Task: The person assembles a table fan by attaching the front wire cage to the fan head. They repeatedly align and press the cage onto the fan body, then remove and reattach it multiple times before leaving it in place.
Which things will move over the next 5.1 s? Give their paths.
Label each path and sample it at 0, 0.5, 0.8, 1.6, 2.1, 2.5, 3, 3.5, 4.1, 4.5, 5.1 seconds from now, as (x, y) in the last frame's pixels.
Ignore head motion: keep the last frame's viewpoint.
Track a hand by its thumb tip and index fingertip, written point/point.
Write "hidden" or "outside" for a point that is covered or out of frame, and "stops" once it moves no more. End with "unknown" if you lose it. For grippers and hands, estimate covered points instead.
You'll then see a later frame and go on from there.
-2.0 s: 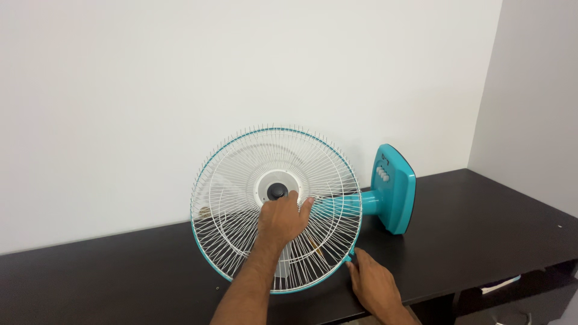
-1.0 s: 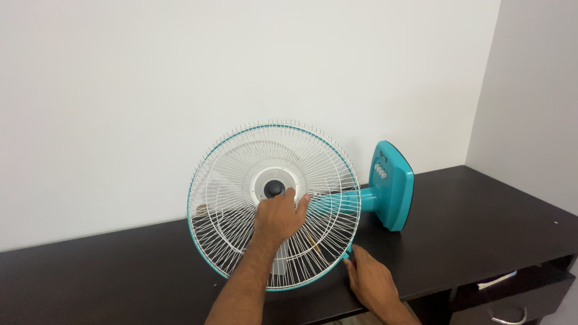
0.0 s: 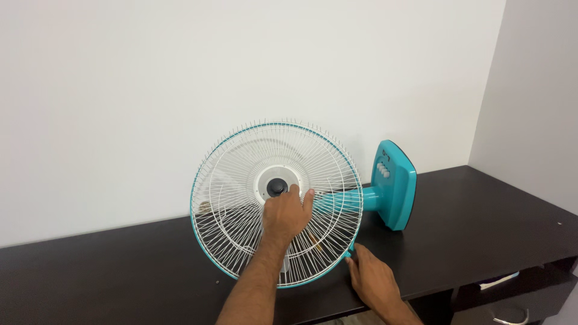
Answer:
teal plastic rim band: (275, 124) (276, 123) (275, 124) (275, 125) (277, 124) (277, 124) (277, 124) (276, 123) (277, 123) (276, 124) (283, 153)

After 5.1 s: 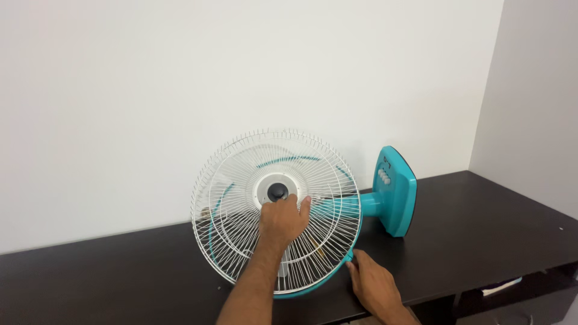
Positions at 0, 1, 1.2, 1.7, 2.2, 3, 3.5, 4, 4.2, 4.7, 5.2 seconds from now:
white wire front fan cage: (275, 206) (278, 205) (276, 205) (236, 185) (92, 268) (104, 285) stops
teal plastic rim band: (284, 159) (285, 160) (284, 161) (285, 164) (283, 161) (278, 165) (274, 160) (264, 141) (272, 126) (278, 133) (273, 135)
left hand: (308, 200)/(293, 210) (308, 200)/(292, 209) (308, 199)/(292, 209) (267, 170)/(254, 175) (118, 228)/(102, 240) (171, 260)/(161, 249) (206, 247)/(194, 244) (184, 232)/(184, 235) (186, 231)/(186, 234) (189, 227)/(187, 222) (196, 228)/(192, 226)
right hand: (349, 265)/(354, 257) (347, 264)/(353, 261) (347, 265)/(354, 262) (349, 265)/(355, 261) (349, 264)/(355, 261) (346, 267)/(354, 262) (345, 268)/(353, 262) (354, 249)/(351, 256) (365, 235)/(357, 247) (364, 207)/(364, 204) (360, 207)/(356, 211)

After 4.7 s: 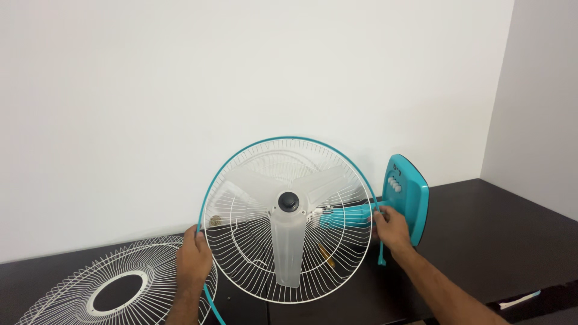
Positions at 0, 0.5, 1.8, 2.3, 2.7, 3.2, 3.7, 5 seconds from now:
right hand: (376, 211)/(375, 208) (372, 211)/(368, 216) (373, 213)/(371, 219) (371, 206)/(371, 213) (368, 209)/(369, 217) (369, 213)/(371, 221) (367, 220)/(370, 228) (358, 221)/(363, 228)

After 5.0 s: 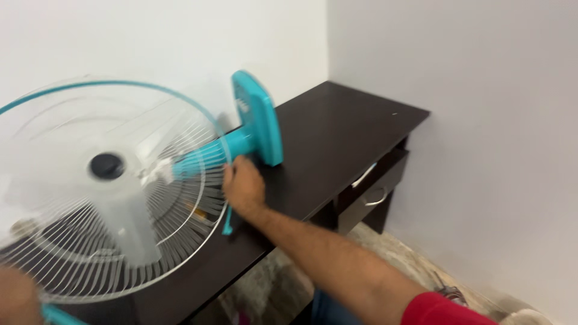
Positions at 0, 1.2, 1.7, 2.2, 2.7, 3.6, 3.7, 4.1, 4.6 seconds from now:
teal plastic rim band: (99, 83) (89, 89) (88, 92) (90, 77) (96, 80) (97, 84) (96, 83) (96, 84) (90, 76)
left hand: (13, 247)/(10, 247) (13, 255)/(7, 256) (15, 255)/(20, 265) (9, 244)/(7, 243) (9, 245)/(13, 240) (12, 247)/(17, 247) (12, 248)/(13, 246) (12, 249)/(10, 245) (5, 247)/(1, 242)
right hand: (226, 164)/(234, 169) (231, 168)/(242, 172) (230, 169)/(242, 174) (235, 147)/(243, 153) (234, 144)/(240, 146) (235, 149)/(243, 153) (234, 147)/(243, 151) stops

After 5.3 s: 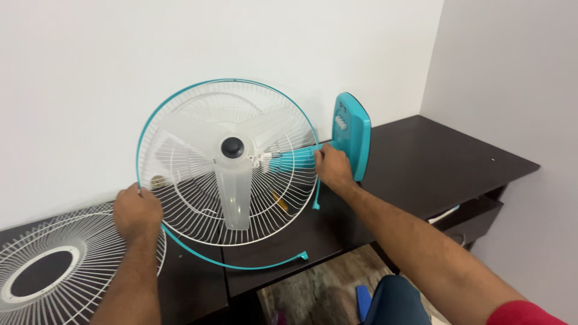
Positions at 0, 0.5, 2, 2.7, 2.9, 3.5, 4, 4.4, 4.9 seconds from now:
left hand: (144, 190)/(140, 191) (132, 195)/(126, 195) (137, 194)/(131, 194) (141, 195)/(137, 196) (144, 195)/(139, 195) (154, 204)/(144, 206) (170, 224)/(162, 228) (191, 238)/(156, 228) (205, 240)/(177, 224)
right hand: (316, 151)/(321, 155) (311, 152)/(316, 155) (313, 152)/(318, 157) (314, 155)/(320, 162) (314, 156)/(320, 162) (313, 159)/(321, 165) (311, 174)/(315, 185) (310, 183)/(319, 169) (306, 200)/(304, 197)

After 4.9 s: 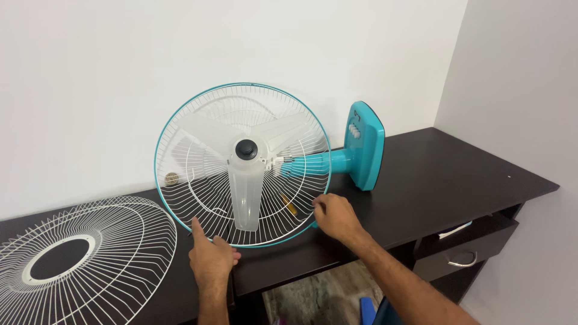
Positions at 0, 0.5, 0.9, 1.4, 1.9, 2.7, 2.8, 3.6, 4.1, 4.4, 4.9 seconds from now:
left hand: (218, 238)/(191, 221) (218, 239)/(195, 223) (218, 239)/(198, 222) (308, 216)/(306, 203) (309, 218)/(310, 213) (308, 225)/(305, 215) (308, 222)/(306, 215) (185, 216)/(166, 213) (176, 212)/(174, 218) (206, 231)/(208, 251) (238, 244)/(244, 251)
right hand: (318, 205)/(315, 202) (312, 226)/(311, 201) (309, 223)/(312, 200) (311, 223)/(316, 198) (311, 223)/(317, 199) (312, 223)/(312, 206) (313, 222)/(312, 205) (313, 224)/(311, 212) stops

